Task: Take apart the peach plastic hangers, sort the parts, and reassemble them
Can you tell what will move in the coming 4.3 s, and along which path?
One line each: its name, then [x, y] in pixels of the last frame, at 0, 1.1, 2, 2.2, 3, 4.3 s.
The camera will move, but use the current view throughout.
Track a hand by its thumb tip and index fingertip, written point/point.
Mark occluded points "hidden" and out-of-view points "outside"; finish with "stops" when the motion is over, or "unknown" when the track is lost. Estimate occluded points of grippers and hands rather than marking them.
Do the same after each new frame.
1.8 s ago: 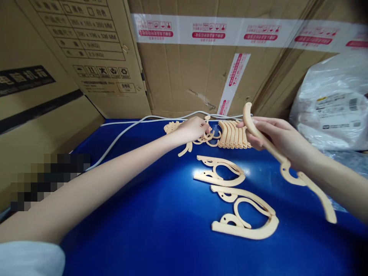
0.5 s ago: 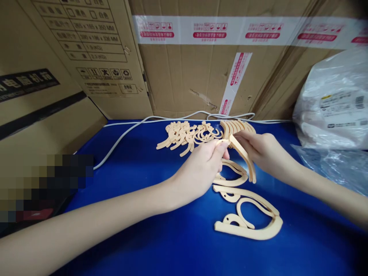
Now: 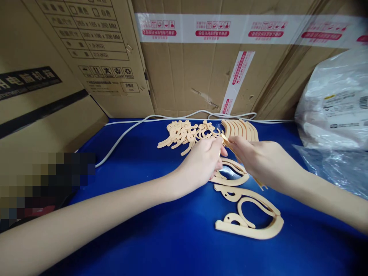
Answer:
peach plastic folding hanger: [239, 156] [254, 131] [256, 134] [256, 134] hidden hidden
peach plastic folding hanger: [231, 174] [231, 174] [225, 171] [223, 171] [262, 161] [213, 143]
small peach hanger clip: [220, 146] [190, 141] hidden hidden hidden hidden
small peach hanger clip: hidden hidden hidden hidden [198, 134] [184, 132]
peach plastic hanger hook: [223, 166] [223, 166] hidden hidden [239, 169] [215, 161]
left hand: [222, 139]/[226, 156] [200, 154]/[200, 131] [196, 141]/[194, 125] [203, 151]/[202, 133] [216, 96]/[207, 120] [222, 163]/[225, 147]
right hand: [234, 149]/[231, 154] [258, 133]/[252, 132] [227, 164]/[223, 160] [223, 159]/[225, 160] [226, 113]/[229, 119] [238, 149]/[235, 141]

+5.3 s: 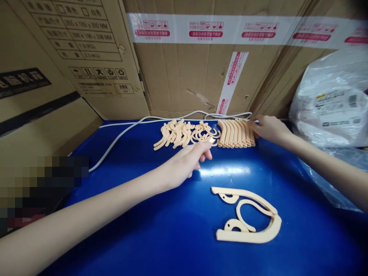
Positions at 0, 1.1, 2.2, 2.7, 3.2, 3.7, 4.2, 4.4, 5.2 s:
peach plastic folding hanger: [252, 127] [277, 159] [245, 136] [226, 126] [223, 131] [224, 132] [224, 132] [222, 133] hidden
peach plastic folding hanger: [252, 217] [252, 217] [252, 217] [252, 217] [252, 217] [252, 217] [252, 217] [252, 217] [269, 202]
peach plastic hanger hook: [210, 143] [205, 125] [204, 133] [204, 133] [204, 133] hidden hidden hidden hidden
small peach hanger clip: hidden [312, 187] [205, 125] [188, 132] [182, 135] hidden hidden hidden hidden
peach plastic hanger hook: [243, 205] [243, 205] [243, 205] [243, 205] [243, 205] [243, 205] [243, 205] [243, 205] [261, 208]
left hand: [212, 142]/[209, 159] [206, 120]/[203, 133] [202, 125]/[204, 135] [198, 136]/[195, 132] [231, 181]/[223, 168] [223, 146]/[225, 132] [222, 145]/[226, 130] [221, 151]/[225, 139] [206, 143]/[205, 158]
right hand: [249, 124]/[253, 129] [236, 119]/[234, 128] [236, 116]/[231, 131] [230, 130]/[227, 134] [233, 135]/[227, 136] [232, 138]/[226, 136] [233, 141]/[227, 138] [233, 182]/[227, 171] [218, 150]/[222, 156]

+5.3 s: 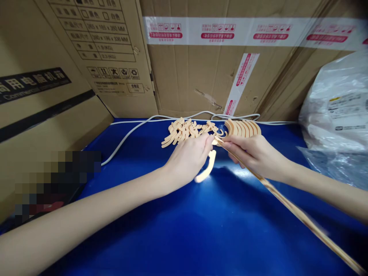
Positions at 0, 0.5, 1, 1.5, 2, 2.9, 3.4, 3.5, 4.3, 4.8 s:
peach plastic folding hanger: [279, 196] [282, 152] [284, 155] [284, 157] [276, 161] [233, 171] [227, 168] [223, 167] [215, 138] [222, 152]
small peach hanger clip: [207, 168] [215, 155] [218, 163] [183, 119] [185, 121] [187, 126] hidden hidden hidden hidden
peach plastic hanger hook: [281, 198] [341, 146] [347, 149] [343, 151] [325, 155] [263, 165] [257, 163] [252, 162] [226, 156] [226, 170]
left hand: [208, 136]/[208, 149] [208, 147]/[206, 142] [213, 155]/[212, 155] [189, 120]/[188, 123] [182, 122]/[186, 121] [185, 125]/[184, 125] [191, 136]/[182, 122] [196, 139]/[184, 122] [213, 142]/[215, 153] [232, 176]/[228, 164]
right hand: [226, 144]/[229, 155] [240, 112]/[232, 120] [243, 113]/[232, 120] [243, 114]/[233, 120] [233, 123]/[229, 130] [204, 139]/[202, 147] [200, 138]/[197, 143] [198, 136]/[196, 142] [250, 126]/[252, 126] [239, 158]/[232, 150]

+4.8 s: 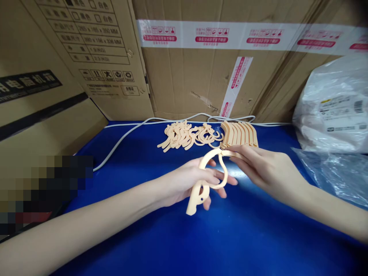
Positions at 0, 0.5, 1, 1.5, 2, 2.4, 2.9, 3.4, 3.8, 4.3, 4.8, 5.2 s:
peach plastic folding hanger: [217, 155] [222, 155] [199, 162] [195, 164] [212, 133] [220, 132] [220, 131] [224, 145] [234, 141] [281, 164] [253, 135] [230, 154]
peach plastic hanger hook: [221, 173] hidden hidden hidden hidden hidden hidden hidden [195, 165] [208, 129] [206, 134] [206, 134]
small peach hanger clip: hidden hidden hidden hidden hidden hidden hidden hidden hidden [314, 197] [224, 178] [209, 160]
left hand: [227, 181]/[224, 168] [211, 179]/[216, 168] [220, 136]/[216, 152] [215, 138]/[211, 153] [224, 132]/[223, 128] [229, 134]/[233, 129] [229, 132]/[232, 127] [236, 114]/[232, 135] [210, 135]/[195, 153] [208, 122]/[207, 132] [228, 154]/[230, 166] [213, 150]/[214, 161]
right hand: [235, 161]/[228, 153] [238, 143]/[229, 151] [235, 123]/[234, 120] [229, 121]/[234, 121] [234, 143]/[233, 130] [231, 147]/[230, 131] [229, 146]/[231, 128] [222, 140]/[219, 146] [230, 141]/[223, 140] [249, 128]/[243, 134] [260, 136]/[267, 132] [232, 159]/[230, 160]

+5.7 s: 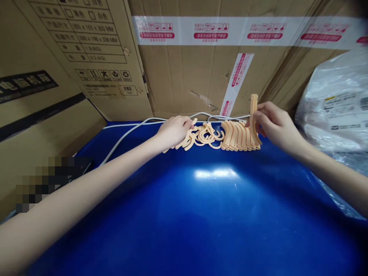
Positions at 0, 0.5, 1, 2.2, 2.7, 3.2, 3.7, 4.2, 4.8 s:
peach plastic folding hanger: [254, 121] [253, 128] [256, 137] stops
small peach hanger clip: [190, 126] [188, 139] hidden hidden hidden hidden hidden hidden hidden
left hand: [193, 123]/[192, 132] [196, 151]/[195, 131] [192, 140]/[192, 126] [210, 185]/[205, 158] [209, 189]/[204, 160] [213, 197]/[205, 162] [208, 189]/[205, 162] [208, 187]/[205, 161] unknown
right hand: [254, 116]/[253, 119] [249, 127]/[247, 127] [244, 134]/[238, 135] [217, 186]/[211, 158] stops

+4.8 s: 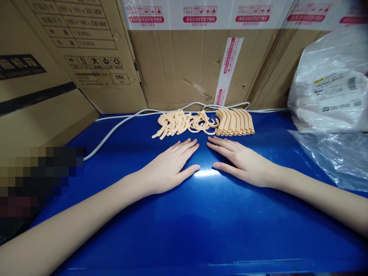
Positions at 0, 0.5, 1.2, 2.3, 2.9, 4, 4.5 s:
peach plastic folding hanger: [250, 121] [250, 121] [250, 121] [252, 121] [253, 113] [209, 163] [209, 170]
right hand: [213, 167]/[206, 144] [214, 166]/[206, 144] [219, 152]/[213, 141] [243, 116]/[246, 114] [243, 115]/[244, 119] [218, 173]/[214, 165] [219, 179]/[214, 171]

